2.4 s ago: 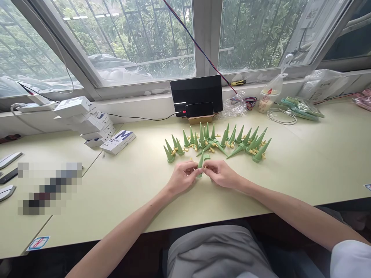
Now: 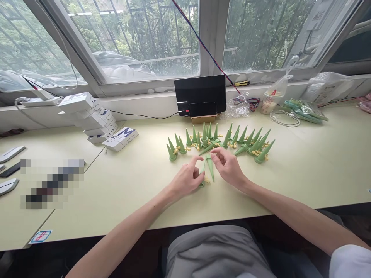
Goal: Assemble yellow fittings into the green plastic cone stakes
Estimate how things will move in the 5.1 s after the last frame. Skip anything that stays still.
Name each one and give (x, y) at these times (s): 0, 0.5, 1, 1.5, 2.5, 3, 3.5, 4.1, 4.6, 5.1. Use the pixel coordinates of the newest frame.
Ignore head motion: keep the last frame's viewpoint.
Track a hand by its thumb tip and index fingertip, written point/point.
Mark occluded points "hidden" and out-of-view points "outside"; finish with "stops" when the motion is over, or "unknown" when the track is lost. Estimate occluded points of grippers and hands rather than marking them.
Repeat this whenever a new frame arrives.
small yellow fitting: hidden hidden (189, 169) (189, 169) (189, 169) (189, 169) (189, 169) (189, 169) (188, 167) (202, 162)
left hand: (203, 173)/(205, 162) (197, 162)/(196, 159) (187, 157)/(187, 157) (193, 160)/(191, 160) (192, 158)/(191, 160) (179, 149)/(177, 149) (185, 154)/(185, 154) (192, 167)/(191, 170) (192, 164)/(191, 169) (201, 164)/(199, 164)
right hand: (212, 155)/(211, 157) (211, 155)/(211, 159) (203, 175)/(200, 176) (202, 174)/(200, 174) (211, 159)/(208, 155) (212, 157)/(203, 150) (207, 159)/(201, 154) (208, 160)/(203, 155) (209, 160)/(204, 156) (205, 166)/(201, 164)

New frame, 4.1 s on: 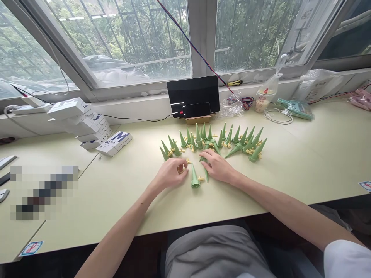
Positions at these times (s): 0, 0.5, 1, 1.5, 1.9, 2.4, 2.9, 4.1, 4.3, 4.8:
green plastic cone stake: (194, 178) (194, 178) (194, 178) (194, 178) (194, 178) (194, 178) (196, 182) (192, 169) stops
small yellow fitting: (183, 170) (182, 169) (195, 164) (195, 165) (196, 165) (199, 164) (202, 160) (197, 166) stops
left hand: (187, 170)/(186, 172) (187, 166)/(186, 171) (195, 166)/(193, 166) (197, 167)/(193, 163) (197, 169)/(195, 168) (194, 165)/(193, 165) (201, 175)/(196, 183) (196, 168)/(197, 169) stops
right hand: (203, 162)/(198, 157) (203, 161)/(198, 157) (200, 168)/(196, 165) (198, 170)/(196, 170) (198, 170)/(198, 172) (200, 167)/(203, 169) (203, 162)/(203, 163) (200, 167)/(198, 168) stops

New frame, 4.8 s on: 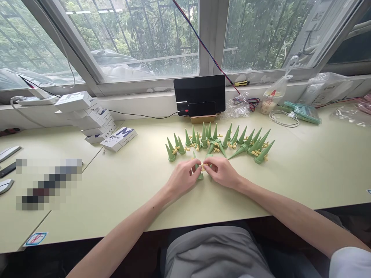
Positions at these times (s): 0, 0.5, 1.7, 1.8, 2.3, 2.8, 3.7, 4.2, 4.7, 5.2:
green plastic cone stake: (198, 168) (199, 173) (195, 164) (195, 164) (195, 164) (195, 164) (196, 165) (196, 161) stops
left hand: (200, 167)/(201, 168) (202, 171)/(200, 177) (197, 163)/(198, 162) (197, 163)/(198, 161) (197, 163)/(197, 161) (197, 162)/(197, 161) (198, 164)/(199, 163) (199, 164)/(194, 147) (201, 163)/(200, 159) (202, 165)/(200, 161)

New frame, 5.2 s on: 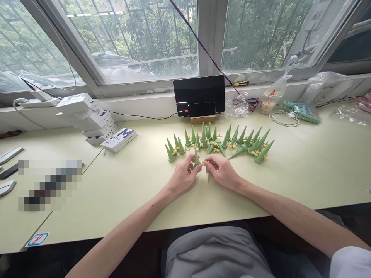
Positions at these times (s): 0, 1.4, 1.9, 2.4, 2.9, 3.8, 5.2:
left hand: (202, 165)/(200, 161) (202, 166)/(199, 168) (201, 166)/(198, 168) (201, 167)/(197, 169) (201, 166)/(198, 168) (202, 167)/(198, 168) (202, 167)/(200, 166)
right hand: (204, 163)/(204, 167) (203, 166)/(203, 171) (203, 166)/(204, 172) (203, 168)/(204, 172) (204, 166)/(207, 174) (204, 166)/(203, 169) (204, 165)/(205, 170)

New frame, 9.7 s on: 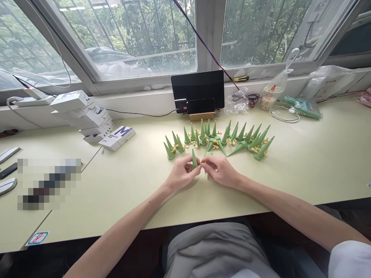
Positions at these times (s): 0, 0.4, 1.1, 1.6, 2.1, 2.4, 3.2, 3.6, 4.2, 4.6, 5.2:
right hand: (203, 165)/(201, 168) (202, 166)/(203, 171) (203, 167)/(205, 174) (202, 165)/(209, 174) (204, 164)/(202, 168) stops

